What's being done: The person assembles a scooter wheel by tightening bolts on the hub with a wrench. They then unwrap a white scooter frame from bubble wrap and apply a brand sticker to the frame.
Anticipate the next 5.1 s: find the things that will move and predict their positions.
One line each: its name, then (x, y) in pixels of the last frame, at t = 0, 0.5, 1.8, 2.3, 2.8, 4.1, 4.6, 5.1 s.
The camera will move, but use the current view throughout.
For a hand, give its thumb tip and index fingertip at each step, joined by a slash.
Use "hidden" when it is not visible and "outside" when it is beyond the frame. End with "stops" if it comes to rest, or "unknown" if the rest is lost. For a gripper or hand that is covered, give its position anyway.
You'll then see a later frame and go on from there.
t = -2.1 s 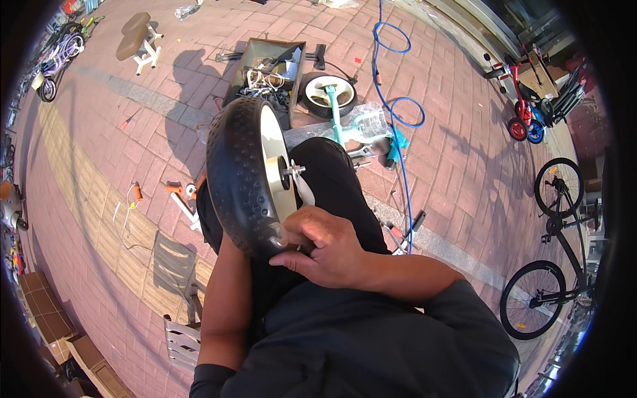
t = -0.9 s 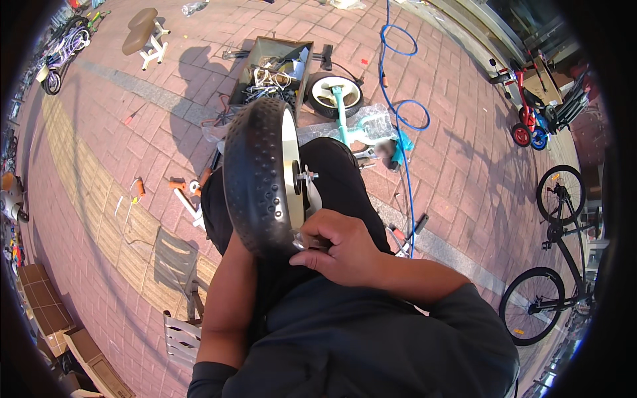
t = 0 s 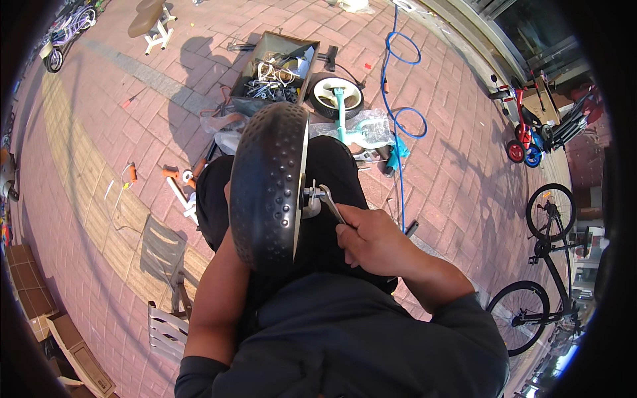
black-tyred cream wheel with white fork: (270, 187) (253, 185) (282, 182) (285, 177) (283, 176) (281, 176) (284, 179) (290, 179)
silver open-ended wrench: (337, 214) (321, 204) (364, 65) (363, 182) (356, 162) (337, 155) (335, 189) (353, 157)
left hand: (268, 179)/(277, 168) (252, 182)/(257, 170) (289, 175)/(301, 159) (291, 182)/(294, 168) (290, 178)/(295, 166) (276, 174)/(283, 162) (282, 172)/(290, 170) (294, 184)/(296, 173)
right hand: (340, 228)/(333, 227) (322, 222)/(309, 189) (377, 75)/(383, 65) (378, 187)/(372, 177) (345, 125)/(357, 130) (342, 104)/(341, 117) (310, 190)/(318, 181) (364, 124)/(368, 122)

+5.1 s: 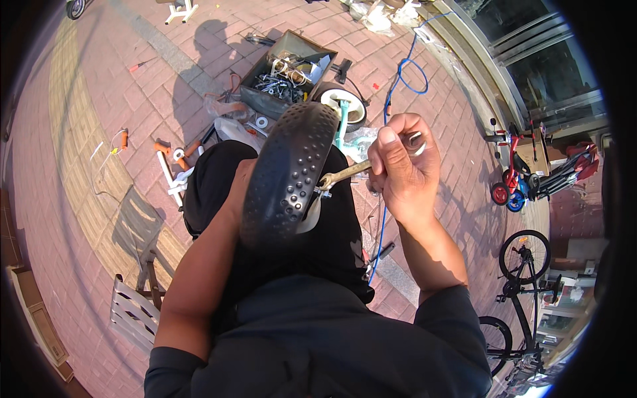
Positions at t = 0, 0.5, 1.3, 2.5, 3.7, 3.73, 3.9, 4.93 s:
black-tyred cream wheel with white fork: (289, 176) (292, 179) (296, 183) (294, 179) (259, 177) (257, 176) (255, 172) (288, 150)
silver open-ended wrench: (364, 165) (342, 151) (355, 140) (354, 225) (322, 192) (320, 191) (316, 198) (335, 175)
left hand: (292, 182)/(295, 172) (293, 176)/(301, 170) (286, 167)/(299, 166) (285, 171)/(295, 161) (271, 178)/(277, 168) (269, 177)/(275, 166) (272, 180)/(275, 160) (264, 148)/(263, 139)
right hand: (382, 137)/(385, 137) (342, 124)/(338, 136) (345, 136)/(342, 151) (341, 228)/(345, 220) (317, 185)/(338, 185) (314, 185)/(334, 191) (319, 190)/(329, 214) (303, 210)/(340, 212)

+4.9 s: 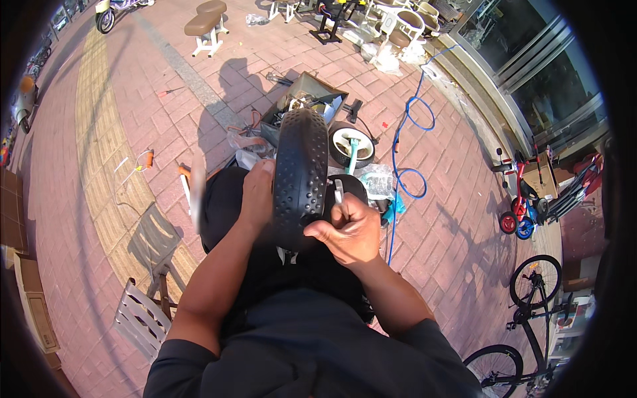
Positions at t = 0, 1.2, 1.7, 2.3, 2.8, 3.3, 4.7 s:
black-tyred cream wheel with white fork: (301, 179) (242, 126) (249, 133) (256, 124) (288, 119) (316, 115) (262, 116)
silver open-ended wrench: (338, 197) (299, 130) (302, 130) (301, 128) (321, 126) hidden (315, 134)
left hand: (280, 175)/(279, 169) (235, 123)/(246, 115) (243, 130)/(254, 129) (255, 133)/(260, 118) (260, 114)/(277, 116) (293, 121)/(289, 110) (249, 121)/(253, 113)
right hand: (310, 225)/(343, 231) (300, 128)/(310, 137) (299, 128)/(307, 142) (299, 125)/(296, 145) (318, 128)/(312, 143) (335, 131)/(326, 126) (301, 148)/(302, 144)

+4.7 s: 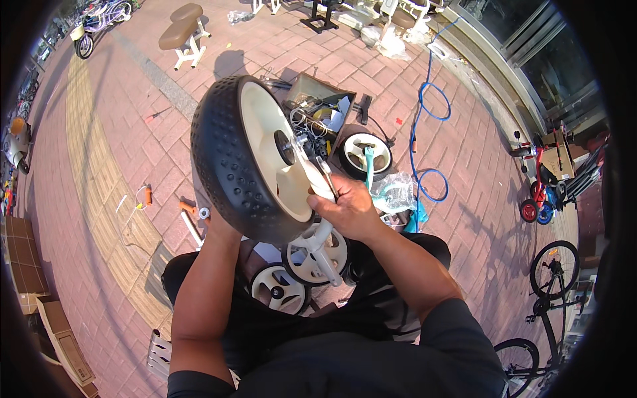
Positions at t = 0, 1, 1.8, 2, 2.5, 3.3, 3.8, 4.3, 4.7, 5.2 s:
black-tyred cream wheel with white fork: (255, 161) (254, 161) (253, 163) (253, 164) (250, 166) (263, 162) (290, 161) (262, 132) (226, 136) (231, 136)
silver open-ended wrench: (325, 177) (323, 178) (324, 178) (320, 181) (318, 184) (328, 164) (355, 154) (315, 207) (300, 225) (293, 234)
left hand: (240, 170)/(244, 155) (235, 177)/(237, 156) (245, 181)/(245, 162) (249, 182)/(245, 162) (222, 171)/(244, 170) (251, 171)/(247, 160) (281, 192)/(259, 159) (246, 157)/(238, 153) (210, 152)/(219, 159) (189, 145)/(214, 153)
right hand: (310, 200)/(311, 191) (306, 200)/(302, 192) (307, 201)/(304, 191) (307, 203)/(304, 193) (305, 204)/(307, 196) (327, 181)/(321, 187) (322, 188)/(330, 163) (293, 225)/(303, 214) (283, 248)/(296, 233) (287, 256)/(296, 238)

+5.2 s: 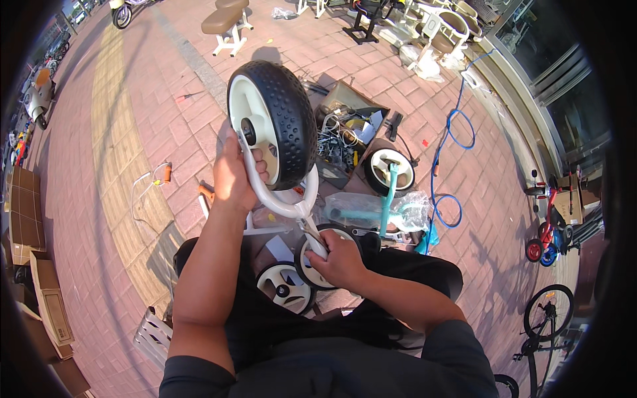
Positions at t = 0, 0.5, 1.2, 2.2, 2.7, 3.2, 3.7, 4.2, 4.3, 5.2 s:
black-tyred cream wheel with white fork: (272, 129) (275, 140) (302, 167) (289, 189) (302, 183) (291, 213) (294, 231) (274, 248) (275, 243) (267, 265)
silver open-ended wrench: (315, 235) (349, 187) (348, 187) (351, 206) (353, 205) (344, 246) (343, 262) (335, 264) stops
left hand: (229, 130)/(252, 142) (238, 139)/(258, 134) (249, 159)/(277, 149) (276, 186)/(296, 178) (284, 194)/(295, 179) (281, 211)/(295, 200) (283, 231)/(289, 211) (264, 255)/(277, 235) (270, 251)/(279, 228) (288, 265)/(291, 241)
right hand: (305, 256)/(316, 240) (349, 206)/(350, 209) (348, 200)/(337, 209) (348, 218)/(351, 214) (350, 220)/(350, 226) (349, 262)/(350, 261) (346, 279)/(346, 279) (336, 282)/(337, 281) (337, 280)/(338, 279) (331, 275)/(337, 269)

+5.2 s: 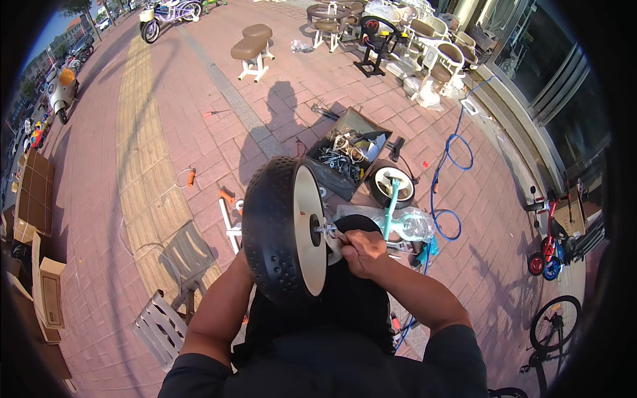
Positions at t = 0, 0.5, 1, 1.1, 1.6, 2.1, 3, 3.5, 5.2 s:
black-tyred cream wheel with white fork: (286, 231) (300, 229) (327, 230) (329, 234) (337, 232) (340, 231) (340, 230) (340, 234) (325, 237)
silver open-ended wrench: (339, 236) (355, 220) (376, 229) (386, 229) (397, 226) (394, 256) (387, 198) (384, 194) (371, 241)
left hand: (303, 231)/(307, 212) (333, 241)/(344, 221) (350, 230)/(358, 224) (347, 235)/(354, 230) (336, 241)/(345, 226) (331, 221)/(340, 226) (333, 220)/(342, 223) (332, 228)/(339, 229) (329, 227)/(338, 221)
right hand: (339, 246)/(344, 243) (345, 187)/(357, 182) (392, 193)/(394, 187) (402, 207)/(400, 198) (390, 213)/(401, 215) (386, 265)/(401, 259) (374, 187)/(382, 200) (382, 172)/(374, 191) (364, 241)/(376, 234)

